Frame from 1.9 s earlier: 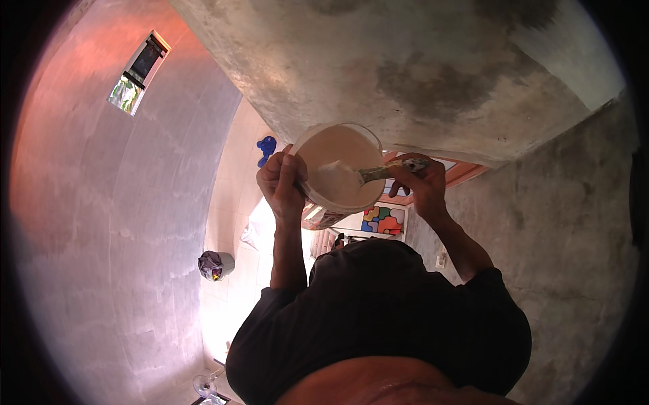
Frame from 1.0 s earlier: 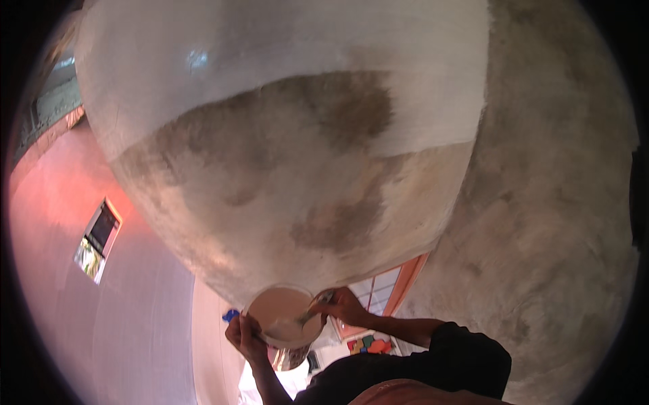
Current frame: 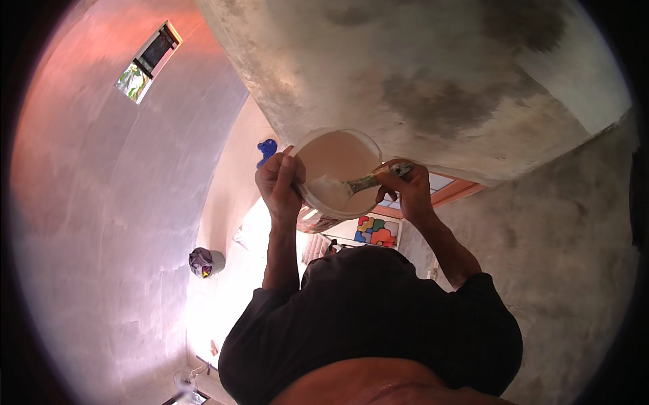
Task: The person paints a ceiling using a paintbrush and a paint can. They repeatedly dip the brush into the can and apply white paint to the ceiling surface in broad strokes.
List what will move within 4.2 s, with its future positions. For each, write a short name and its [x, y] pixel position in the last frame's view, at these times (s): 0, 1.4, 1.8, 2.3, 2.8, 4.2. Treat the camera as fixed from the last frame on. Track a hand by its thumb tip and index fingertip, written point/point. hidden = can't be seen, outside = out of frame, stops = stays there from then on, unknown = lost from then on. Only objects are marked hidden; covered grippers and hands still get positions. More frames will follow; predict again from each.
white plastic paint bucket: [337, 178] [286, 204] [284, 200] [286, 205] [282, 200] [293, 199]
wide paintbrush: [360, 184] outside outside outside outside [529, 5]
left hand: [288, 157]/[299, 173] [247, 203]/[262, 212] [246, 202]/[260, 209] [247, 206]/[260, 213] [240, 200]/[254, 212] [243, 193]/[254, 209]
right hand: [382, 175]/[378, 173] outside outside outside outside [534, 15]/[539, 18]

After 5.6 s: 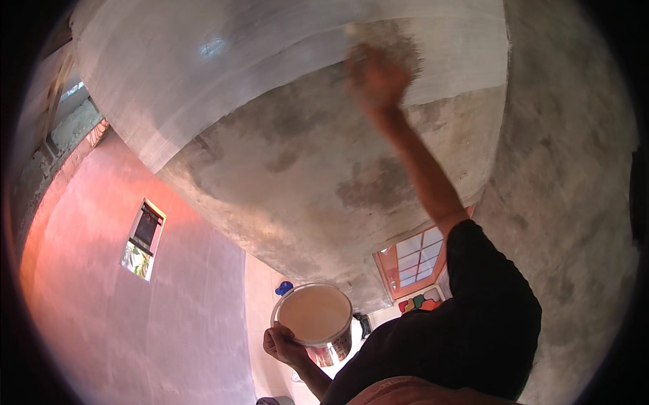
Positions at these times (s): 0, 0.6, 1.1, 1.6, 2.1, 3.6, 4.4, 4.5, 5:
white plastic paint bucket: [315, 321] [313, 317] [313, 318] [306, 329] [306, 317] [306, 334] [303, 325] [304, 324] [315, 302]
wide paintbrush: [360, 45] [427, 33] [341, 55] [259, 85] [467, 32] [161, 155] [495, 41] [491, 47] [330, 277]
left hand: [268, 327]/[284, 338] [262, 325]/[279, 336] [264, 324]/[280, 336] [257, 336]/[273, 346] [258, 324]/[272, 336] [274, 345]/[288, 349] [263, 330]/[277, 340] [264, 329]/[276, 340] [270, 299]/[283, 310]
right hand: [353, 54]/[363, 43] [448, 33]/[447, 35] [335, 68]/[345, 56] [272, 83]/[275, 89] [488, 34]/[487, 34] [163, 151]/[168, 149] [514, 59]/[512, 53] [514, 62]/[512, 55] [346, 271]/[336, 262]

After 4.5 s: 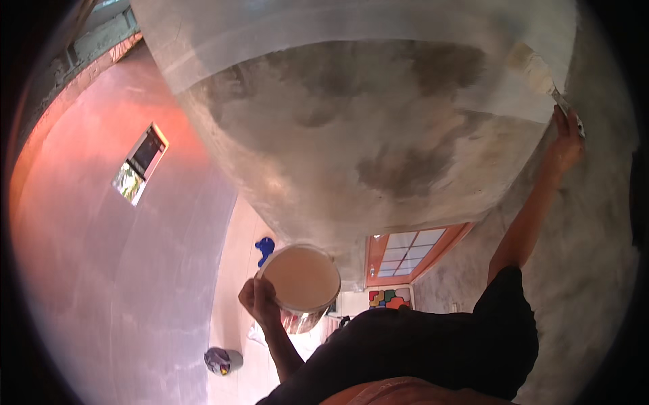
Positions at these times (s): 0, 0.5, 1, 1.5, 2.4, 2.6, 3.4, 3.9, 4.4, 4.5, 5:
white plastic paint bucket: [299, 285] [323, 264] [332, 261] [334, 261] [325, 262] [325, 262] [324, 260] [320, 261] [320, 262] [317, 262] [288, 284]
wide paintbrush: [553, 91] [353, 242] [339, 264] [340, 265] [343, 259] [334, 244] [344, 254] [353, 229] [333, 242] [342, 244] [245, 110]
left hand: [257, 279]/[266, 293] [279, 249]/[287, 264] [294, 242]/[299, 258] [294, 242]/[301, 259] [280, 251]/[290, 267] [285, 249]/[294, 262] [282, 251]/[293, 264] [275, 256]/[288, 269] [274, 257]/[287, 268] [269, 257]/[284, 270] [256, 283]/[268, 294]
right hand: [568, 113]/[567, 107] [371, 241]/[364, 229] [344, 267]/[338, 261] [346, 269]/[339, 261] [353, 250]/[350, 250] [353, 251]/[348, 240] [354, 247]/[346, 242] [372, 234]/[364, 221] [352, 248]/[345, 236] [364, 247]/[356, 236] [268, 109]/[264, 104]

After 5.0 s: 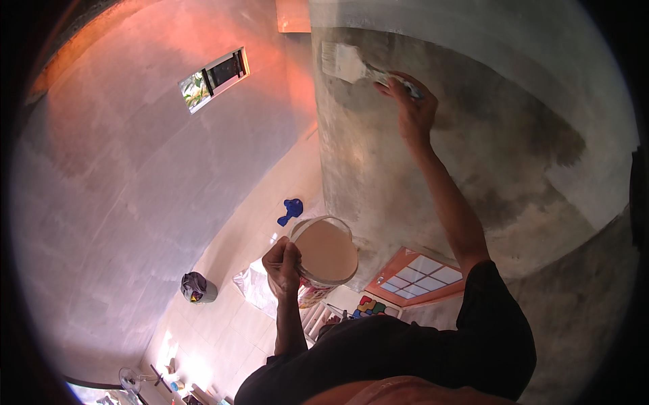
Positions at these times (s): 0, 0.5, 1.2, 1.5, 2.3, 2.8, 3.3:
white plastic paint bucket: [322, 258] [308, 265] [306, 265] [313, 261] [315, 261] [311, 262] [324, 264]
wide paintbrush: [367, 71] [344, 43] [357, 43] [436, 64] [399, 52] [445, 61] [554, 139]
left hand: [290, 243]/[296, 258] [273, 253]/[282, 264] [265, 253]/[277, 265] [274, 246]/[283, 261] [276, 245]/[281, 261] [266, 242]/[274, 260] [281, 238]/[283, 259]
right hand: [392, 82]/[389, 75] [355, 48]/[356, 46] [365, 47]/[369, 42] [452, 74]/[454, 73] [373, 61]/[383, 58] [449, 70]/[451, 62] [547, 145]/[557, 141]

